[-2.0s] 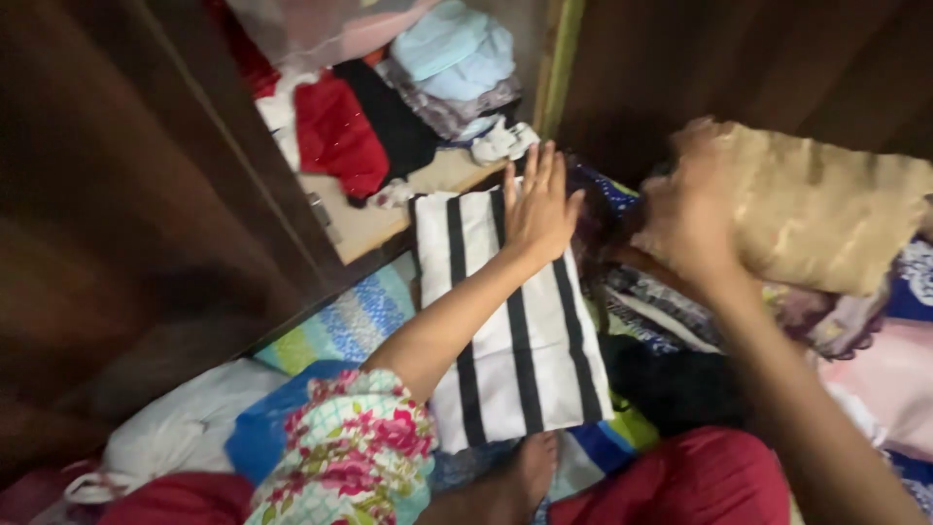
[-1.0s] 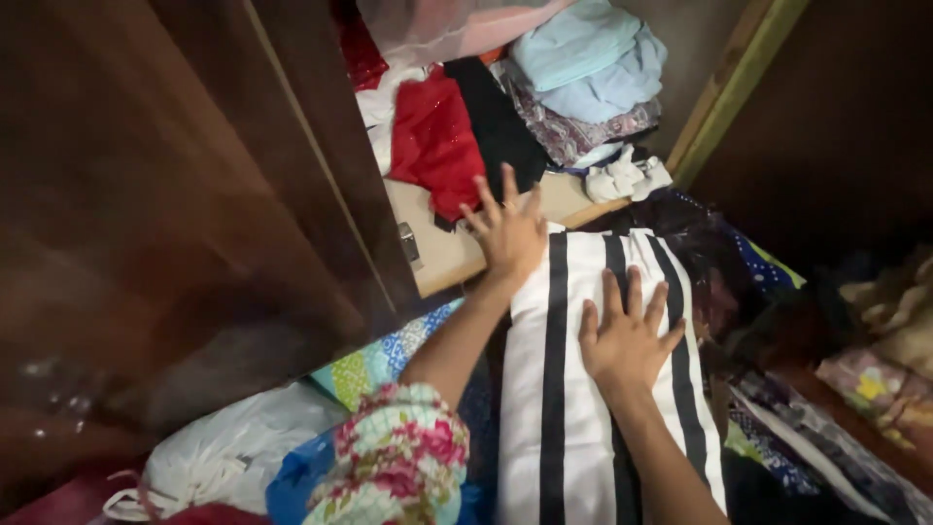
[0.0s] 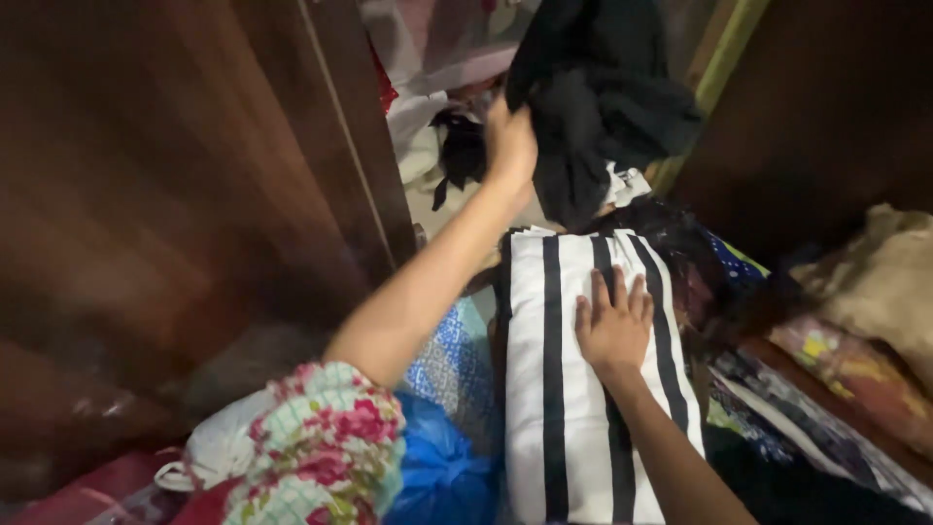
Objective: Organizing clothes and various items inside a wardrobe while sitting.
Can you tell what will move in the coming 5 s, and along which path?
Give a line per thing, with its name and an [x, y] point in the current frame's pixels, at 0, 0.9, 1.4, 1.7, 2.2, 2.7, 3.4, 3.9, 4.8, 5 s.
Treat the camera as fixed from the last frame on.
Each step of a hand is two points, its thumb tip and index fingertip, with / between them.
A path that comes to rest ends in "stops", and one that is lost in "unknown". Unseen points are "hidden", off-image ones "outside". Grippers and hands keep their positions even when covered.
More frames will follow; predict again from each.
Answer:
red sparkly net cloth: [448, 172] [664, 455] stops
large folded black garment: [605, 102] [577, 268] [649, 325] [649, 325] [649, 325] [649, 325] [621, 302] [612, 303] [635, 296] [761, 316]
small black fabric piece: hidden [582, 411] [629, 362] [615, 341] [647, 347] [624, 397] [858, 523] stops
left hand: [534, 96]/[542, 76] [565, 340]/[539, 312] [574, 297]/[588, 307] [516, 260]/[532, 259] [523, 273]/[519, 260] [625, 333]/[646, 300] [564, 323]/[548, 265] [581, 335]/[572, 322] [531, 276]/[533, 253] [568, 258]/[595, 241]
right hand: [583, 300]/[600, 271] [585, 390]/[602, 339] [706, 303]/[651, 309] [716, 301]/[659, 303] [781, 294]/[707, 282] [623, 348]/[616, 323] [745, 437]/[745, 411] [621, 317]/[614, 305] [634, 278]/[643, 246] [780, 265]/[731, 230]

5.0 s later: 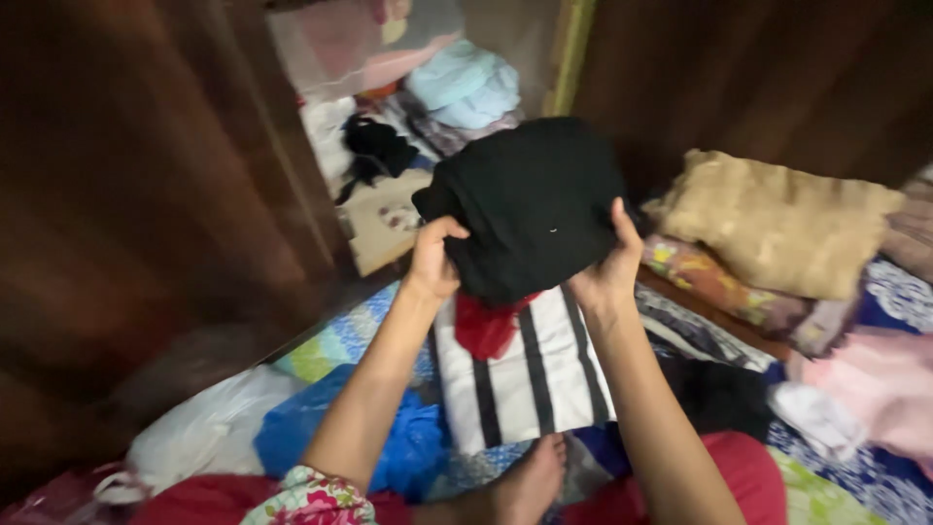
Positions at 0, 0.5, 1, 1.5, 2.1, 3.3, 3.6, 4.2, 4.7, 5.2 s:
red sparkly net cloth: [487, 324] [487, 324] [487, 324] [523, 265] [475, 257] [488, 281] [490, 289] [542, 281] [541, 272] [559, 284]
large folded black garment: [528, 204] [799, 185] [786, 184] [818, 193] [774, 180] stops
left hand: [462, 228]/[484, 210] [663, 151]/[648, 153] [606, 249]/[602, 228] [504, 294]/[486, 267] [496, 291]/[440, 246] [450, 277]/[421, 262] [438, 282]/[441, 268] [545, 296]/[532, 255] [553, 306]/[530, 258] [532, 276]/[491, 242]
right hand: [617, 202]/[584, 183] [857, 209]/[861, 193] [815, 219]/[848, 204] [874, 224]/[919, 273] [581, 246]/[596, 229] [548, 300]/[543, 243] [538, 304]/[558, 246] [563, 289]/[572, 257] [549, 291]/[562, 299] [583, 275]/[569, 266]

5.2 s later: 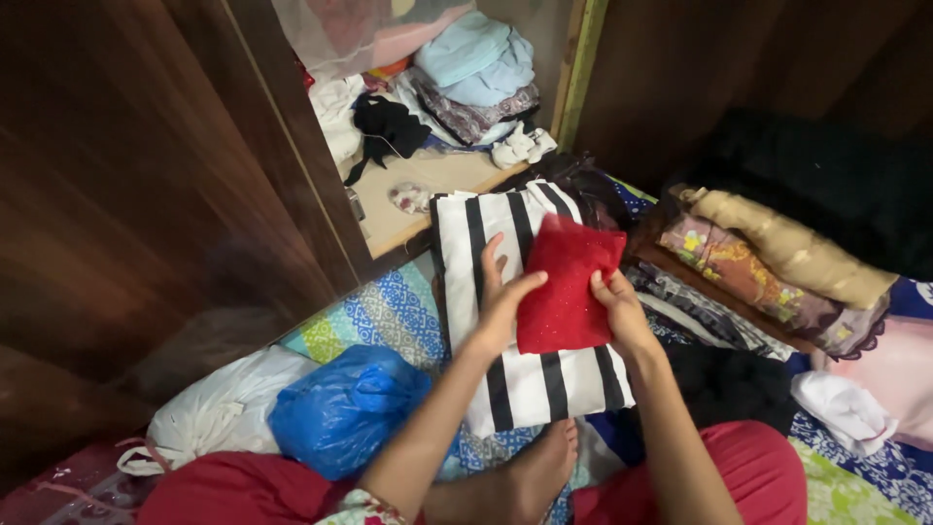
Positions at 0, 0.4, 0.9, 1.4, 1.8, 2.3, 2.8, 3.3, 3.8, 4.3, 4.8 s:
red sparkly net cloth: [569, 286] [545, 279] [532, 291] [529, 289] [714, 142] [815, 165] stops
small clear plastic packet: [410, 197] [410, 197] [410, 197] [410, 197] [410, 197] [410, 197] [410, 197] [410, 197] [410, 197] [424, 164] [465, 193]
left hand: [540, 274]/[499, 236] [527, 248]/[502, 205] [522, 229]/[517, 189] [526, 237]/[501, 207] [526, 237]/[517, 216] [574, 275]/[571, 257] [532, 271]/[509, 235] [504, 274]/[501, 239] [490, 275]/[484, 227] [489, 274]/[472, 238] [491, 274]/[480, 245]
right hand: [595, 272]/[581, 263] [576, 281]/[597, 227] [552, 301]/[559, 279] [557, 280]/[554, 254] [758, 162]/[770, 138] [824, 186]/[829, 186] [564, 269]/[580, 234] [512, 243]/[524, 210] [458, 214]/[455, 188] [434, 202]/[431, 175] [485, 209]/[482, 188]

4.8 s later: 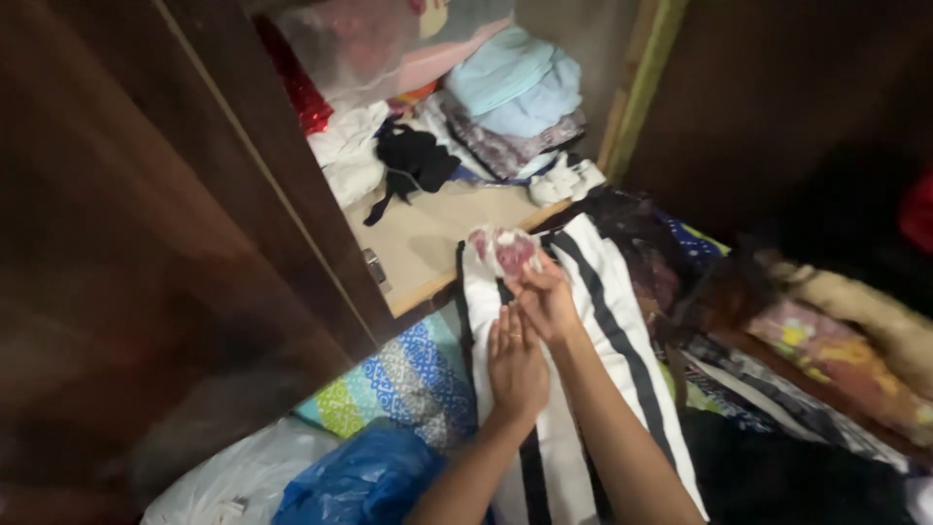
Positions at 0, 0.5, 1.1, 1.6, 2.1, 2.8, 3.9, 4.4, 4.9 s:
small clear plastic packet: [506, 252] [756, 364] hidden hidden hidden hidden hidden hidden hidden
black cloth with straps: [415, 159] [415, 159] [415, 159] [406, 157] [428, 200] [790, 322] [805, 478] [722, 447] [692, 375]
left hand: [533, 340]/[521, 306] [537, 337]/[533, 303] [599, 362]/[571, 299] [577, 332]/[558, 283] [576, 342]/[547, 283] [600, 346]/[570, 288] [739, 483]/[754, 431] [583, 333]/[588, 317] [587, 341]/[603, 332]
right hand: [527, 267]/[524, 241] [795, 350]/[783, 355] [579, 313]/[566, 288] [396, 226]/[382, 205] [453, 227]/[460, 208] [869, 340]/[906, 307] [799, 482]/[773, 380] [662, 410]/[677, 390] [678, 391]/[684, 371]

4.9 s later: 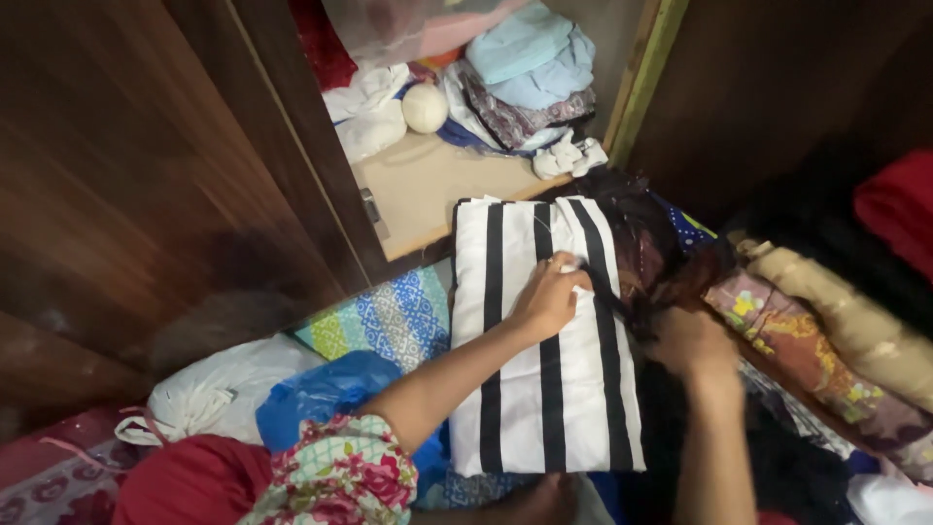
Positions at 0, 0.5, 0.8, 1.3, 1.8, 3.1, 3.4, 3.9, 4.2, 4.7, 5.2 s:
black cloth with straps: [663, 328] [896, 439] stops
white yarn ball: [424, 108] [424, 108] [424, 108] [421, 93] [457, 106] [532, 197] [544, 210] [590, 259] [557, 221] [570, 257] [579, 288]
left hand: [572, 293]/[587, 286] [570, 297]/[587, 273] [541, 242]/[553, 204] [456, 110]/[448, 75] [469, 130]/[460, 83] [498, 172]/[522, 172] [544, 197]/[509, 190] [578, 263]/[556, 230] [510, 196]/[541, 203] [530, 214]/[574, 239] [529, 287]/[587, 238]
right hand: [652, 347]/[661, 331] [739, 378]/[765, 328] [541, 274]/[550, 241] [513, 218]/[531, 200] [510, 216]/[539, 185] [629, 294]/[630, 286] [563, 326]/[560, 319] [598, 336]/[600, 332] [673, 325]/[675, 323] [603, 301]/[624, 244] [633, 281]/[629, 261]

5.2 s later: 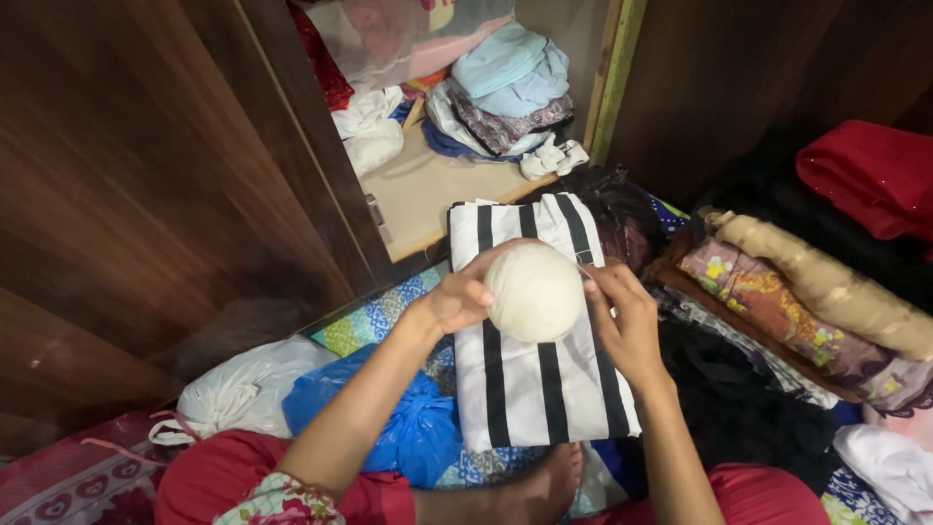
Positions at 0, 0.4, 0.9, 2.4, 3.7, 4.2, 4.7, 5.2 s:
white yarn ball: [534, 292] [547, 327] [544, 257] [520, 265] [521, 279] [530, 279] [547, 302] [555, 310]
left hand: [487, 293]/[542, 248] [502, 338]/[562, 276] [513, 278]/[535, 240] [517, 281]/[496, 241] [483, 269]/[539, 278] [494, 275]/[537, 274] [522, 303]/[525, 278] [562, 287]/[565, 279]
right hand: [585, 283]/[581, 266] [600, 276]/[590, 269] [558, 307]/[552, 299] [540, 321]/[539, 314] [563, 296]/[560, 290] [571, 290]/[574, 283] [585, 291]/[587, 282] [588, 291]/[588, 277]

